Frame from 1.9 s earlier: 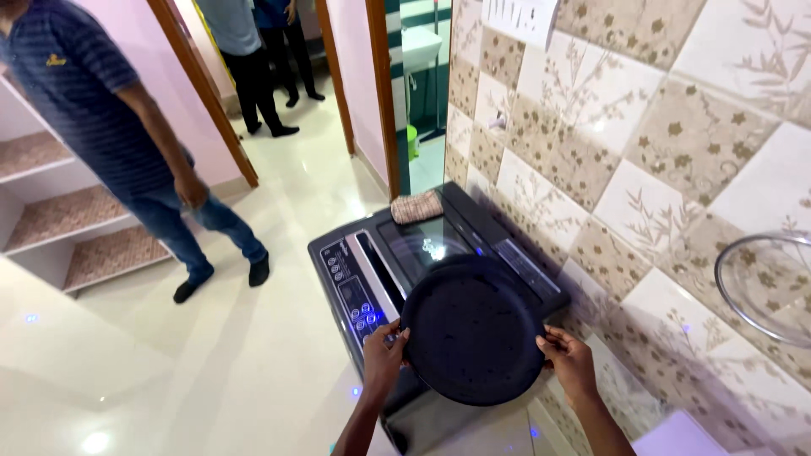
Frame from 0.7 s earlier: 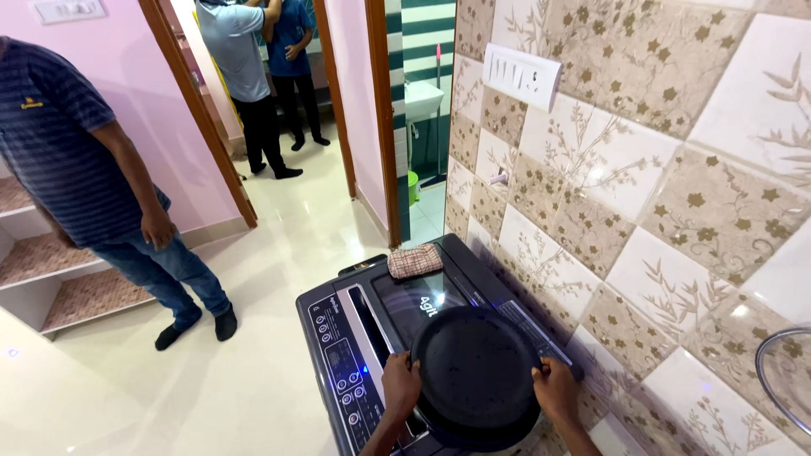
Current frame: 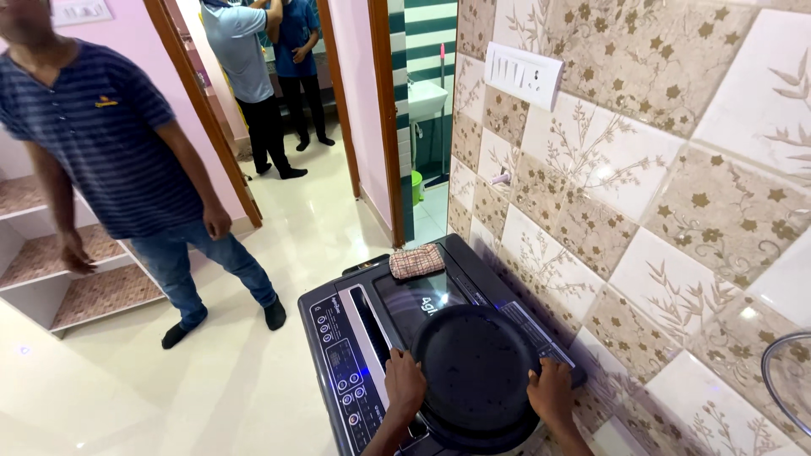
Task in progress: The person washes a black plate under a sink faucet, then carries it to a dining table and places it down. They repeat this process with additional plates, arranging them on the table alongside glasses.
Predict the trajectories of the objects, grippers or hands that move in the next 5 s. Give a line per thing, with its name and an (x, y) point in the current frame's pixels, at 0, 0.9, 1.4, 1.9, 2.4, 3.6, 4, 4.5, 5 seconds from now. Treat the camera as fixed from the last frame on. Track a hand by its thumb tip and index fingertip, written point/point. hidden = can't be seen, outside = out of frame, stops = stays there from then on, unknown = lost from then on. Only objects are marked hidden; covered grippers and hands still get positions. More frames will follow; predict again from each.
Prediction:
left hand: (418, 365)/(411, 362) (442, 410)/(425, 381) outside outside outside outside outside outside outside
right hand: (531, 373)/(543, 361) (521, 409)/(539, 387) outside outside outside outside outside outside outside

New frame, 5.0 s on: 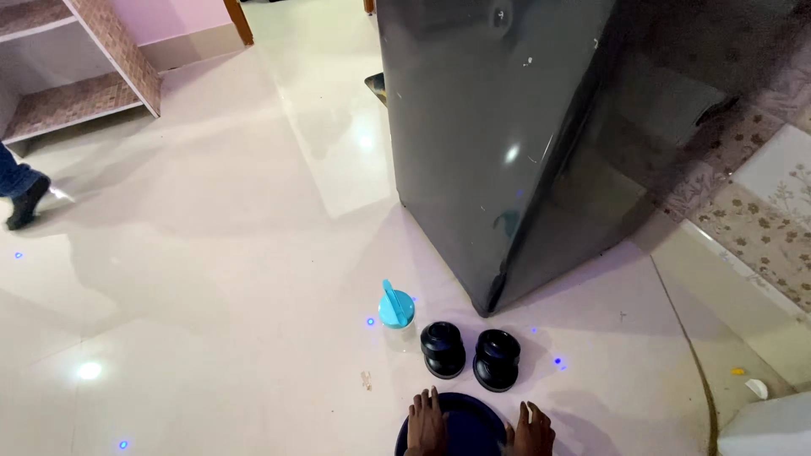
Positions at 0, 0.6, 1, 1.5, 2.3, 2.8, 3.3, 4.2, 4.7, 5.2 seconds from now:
black plate: (461, 432) (460, 436) (461, 434) (469, 430) (469, 426) (494, 424) (584, 416) outside outside outside
left hand: (449, 416)/(432, 384) (420, 420)/(416, 392) (421, 419)/(406, 407) (420, 405)/(414, 402) (420, 409)/(413, 398) (424, 391)/(413, 379) (445, 338)/(433, 323) outside outside outside
right hand: (503, 422)/(521, 396) (490, 439)/(502, 423) (496, 436)/(510, 425) (507, 431)/(522, 429) (518, 424)/(526, 425) (562, 416)/(576, 409) (710, 433)/(712, 401) outside outside outside

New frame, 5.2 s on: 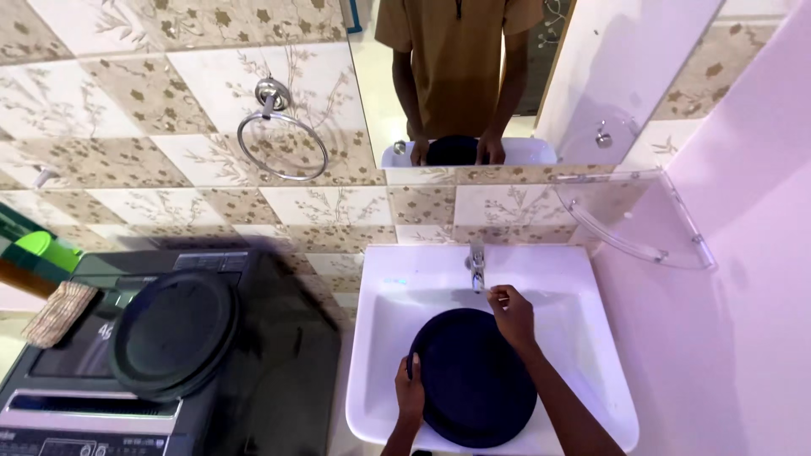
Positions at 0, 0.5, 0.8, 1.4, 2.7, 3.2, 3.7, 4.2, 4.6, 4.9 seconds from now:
black plate: (473, 377) (468, 367) (472, 361) (474, 354) (476, 358) (477, 356) (477, 358) (484, 358) (478, 358) (471, 354)
left hand: (415, 355)/(424, 361) (418, 341)/(425, 360) (421, 336)/(432, 350) (422, 332)/(431, 352) (425, 335)/(435, 352) (423, 336)/(433, 354) (423, 336)/(434, 353) (430, 334)/(441, 348) (422, 335)/(432, 351) (417, 334)/(427, 356)
right hand: (489, 293)/(494, 290) (481, 277)/(476, 281) (478, 271)/(474, 276) (495, 271)/(492, 275) (481, 279)/(480, 277) (489, 357)/(503, 332) (476, 352)/(489, 326) (443, 354)/(448, 324) (448, 344)/(447, 314) (477, 354)/(486, 323)

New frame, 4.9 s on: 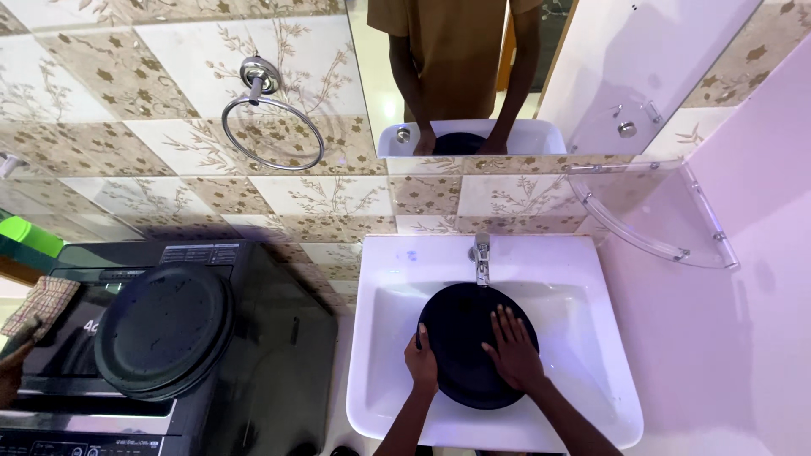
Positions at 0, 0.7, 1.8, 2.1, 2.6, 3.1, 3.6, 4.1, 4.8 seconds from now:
black plate: (478, 346) (482, 344) (482, 342) (483, 343) (487, 348) (486, 348) (490, 345) (494, 352) (490, 345)
left hand: (422, 325)/(432, 346) (421, 328)/(438, 334) (420, 325)/(437, 331) (418, 327)/(433, 328) (423, 326)/(438, 348) (423, 325)/(441, 344) (424, 328)/(444, 339) (426, 329)/(443, 351) (426, 318)/(442, 333)
right hand: (484, 345)/(494, 314) (438, 357)/(430, 326) (447, 374)/(443, 342) (439, 360)/(431, 330) (480, 326)/(482, 295) (467, 380)/(473, 343) (442, 352)/(432, 322) (488, 319)/(505, 290) (445, 371)/(437, 340)

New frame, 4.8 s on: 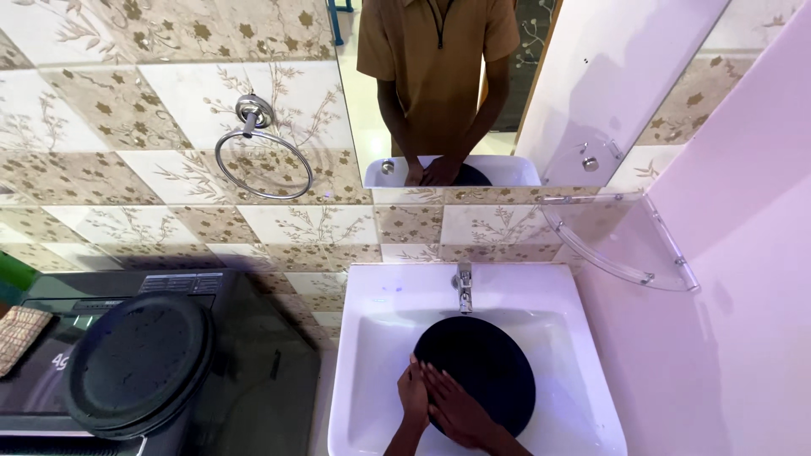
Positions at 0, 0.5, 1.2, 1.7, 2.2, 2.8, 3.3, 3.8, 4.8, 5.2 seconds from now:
left hand: (410, 352)/(426, 368) (412, 357)/(427, 377) (401, 360)/(415, 385) (404, 357)/(420, 377) (404, 359)/(426, 377) (412, 361)/(424, 386) (408, 357)/(425, 374) (410, 358)/(427, 379) (411, 353)/(424, 377) (404, 352)/(418, 370)
right hand: (429, 407)/(421, 374) (464, 393)/(476, 359) (461, 363)/(469, 332) (443, 410)/(444, 372) (432, 373)/(435, 340) (435, 361)/(448, 330) (440, 422)/(434, 388) (459, 365)/(472, 336) (446, 405)/(453, 369) (446, 376)/(453, 347)

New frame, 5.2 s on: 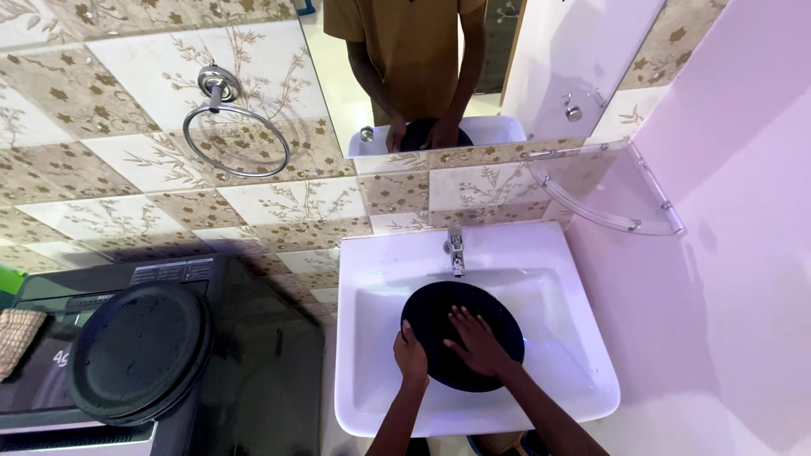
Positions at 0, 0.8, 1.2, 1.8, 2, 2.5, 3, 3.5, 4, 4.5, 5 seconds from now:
black plate: (463, 336) (459, 338) (461, 338) (467, 343) (470, 341) (475, 337) (473, 338) (471, 347) (462, 356) (462, 356) (451, 371)
left hand: (404, 321)/(419, 337) (412, 325)/(419, 334) (411, 326)/(414, 332) (415, 337)/(416, 335) (418, 337)/(417, 335) (422, 326)/(421, 333) (420, 330)/(420, 335) (419, 343)/(419, 342) (412, 358)/(412, 356) (412, 366)/(409, 357) (391, 388)/(388, 378)
right hand: (447, 341)/(452, 313) (502, 341)/(510, 323) (507, 344)/(519, 328) (520, 346)/(525, 336) (523, 343)/(529, 333) (530, 336)/(528, 341) (528, 339)/(527, 344) (527, 348)/(528, 346) (518, 355)/(522, 349) (521, 358)/(524, 349) (511, 359)/(512, 347)

